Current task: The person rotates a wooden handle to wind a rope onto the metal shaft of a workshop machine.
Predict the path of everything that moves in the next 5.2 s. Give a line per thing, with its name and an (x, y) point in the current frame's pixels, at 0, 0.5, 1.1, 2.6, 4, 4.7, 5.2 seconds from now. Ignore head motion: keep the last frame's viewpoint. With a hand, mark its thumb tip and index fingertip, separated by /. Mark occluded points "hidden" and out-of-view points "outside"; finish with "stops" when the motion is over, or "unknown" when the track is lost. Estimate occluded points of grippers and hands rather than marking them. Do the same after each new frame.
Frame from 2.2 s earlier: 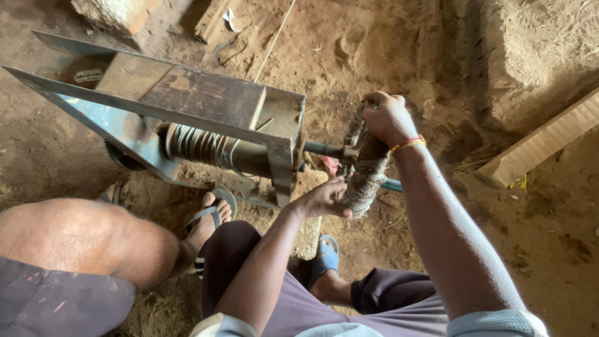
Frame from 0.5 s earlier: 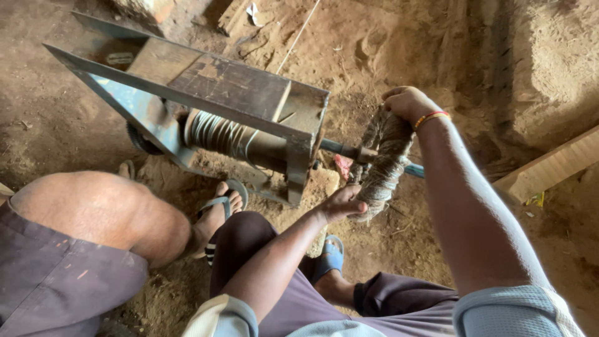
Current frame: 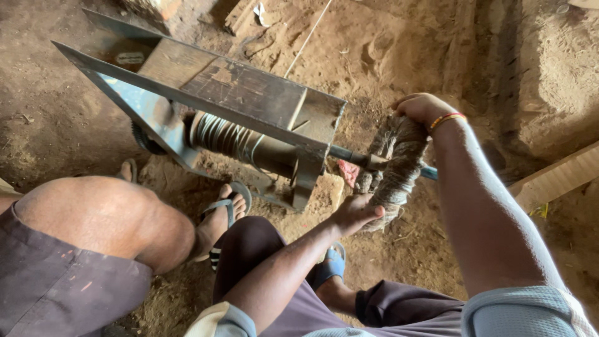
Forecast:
left hand: (381, 212)/(377, 216) (381, 206)/(379, 216) (379, 201)/(377, 215) (384, 213)/(389, 203) (391, 218)/(392, 203) (392, 217)/(390, 200) (390, 216)/(389, 198)
right hand: (397, 115)/(391, 110) (412, 100)/(421, 93) (430, 142)/(441, 148) (440, 122)/(450, 131) (445, 119)/(456, 129) stops

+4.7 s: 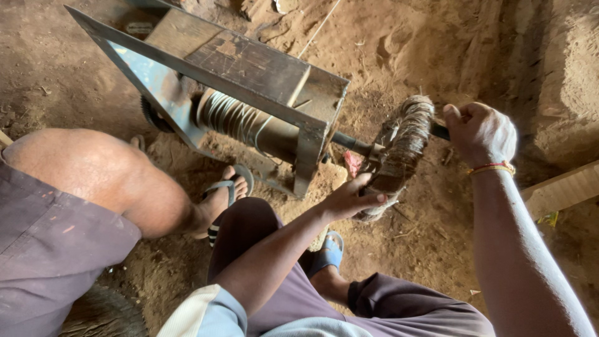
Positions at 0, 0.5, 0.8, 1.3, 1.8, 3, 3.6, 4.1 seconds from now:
left hand: (383, 199)/(385, 187) (381, 199)/(384, 185) (380, 198)/(384, 186) (381, 199)/(384, 187) (382, 198)/(383, 187) (377, 236)/(389, 196) (376, 235)/(384, 195) (390, 225)/(386, 197)
right hand: (448, 108)/(457, 121) (446, 106)/(457, 118) (446, 106)/(456, 115) (447, 106)/(456, 117) (446, 105)/(457, 116) (448, 101)/(456, 110) (446, 99)/(453, 108) (447, 97)/(450, 107)

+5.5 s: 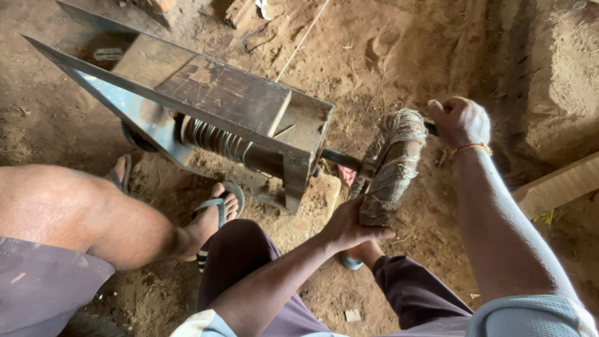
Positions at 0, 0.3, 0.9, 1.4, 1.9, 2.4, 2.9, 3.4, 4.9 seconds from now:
left hand: (390, 239)/(381, 205) (389, 239)/(383, 206) (389, 237)/(383, 208) (398, 226)/(392, 196) (387, 228)/(377, 188) (391, 220)/(384, 192) (399, 220)/(386, 186) (387, 226)/(374, 179) (405, 167)/(408, 119)
right hand: (432, 103)/(439, 113) (431, 104)/(441, 115) (431, 103)/(442, 114) (425, 107)/(435, 124) (438, 99)/(440, 122) (429, 144)/(422, 124) (427, 145)/(428, 145) (422, 150)/(420, 144) (393, 158)/(401, 143)

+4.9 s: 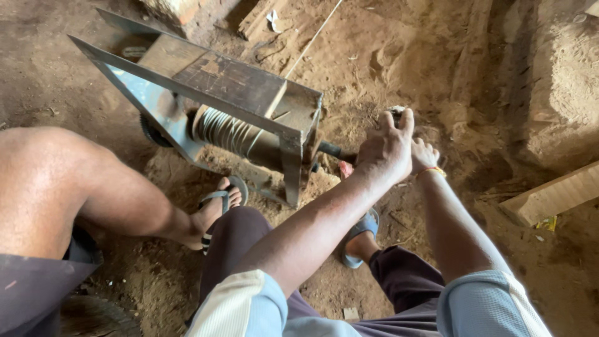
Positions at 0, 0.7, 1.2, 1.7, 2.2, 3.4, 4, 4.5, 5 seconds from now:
rope-wrapped hand wheel with crank handle: (388, 159) (390, 160) (390, 161) (386, 163) (385, 164) (382, 172) stops
left hand: (403, 151)/(405, 106) (403, 145)/(404, 108) (409, 135)/(402, 107) (406, 132)/(399, 107) (410, 125)/(397, 108) (412, 122)/(403, 107) (406, 158)/(412, 134) (418, 142)/(421, 128) (421, 133)/(427, 121)
right hand: (396, 153)/(404, 140) (383, 158)/(399, 147) (385, 165)/(399, 152) (386, 171)/(399, 155) (389, 173)/(395, 160) (389, 192)/(387, 186) (380, 190)/(386, 184) (375, 201)/(384, 191) (374, 206)/(383, 200)

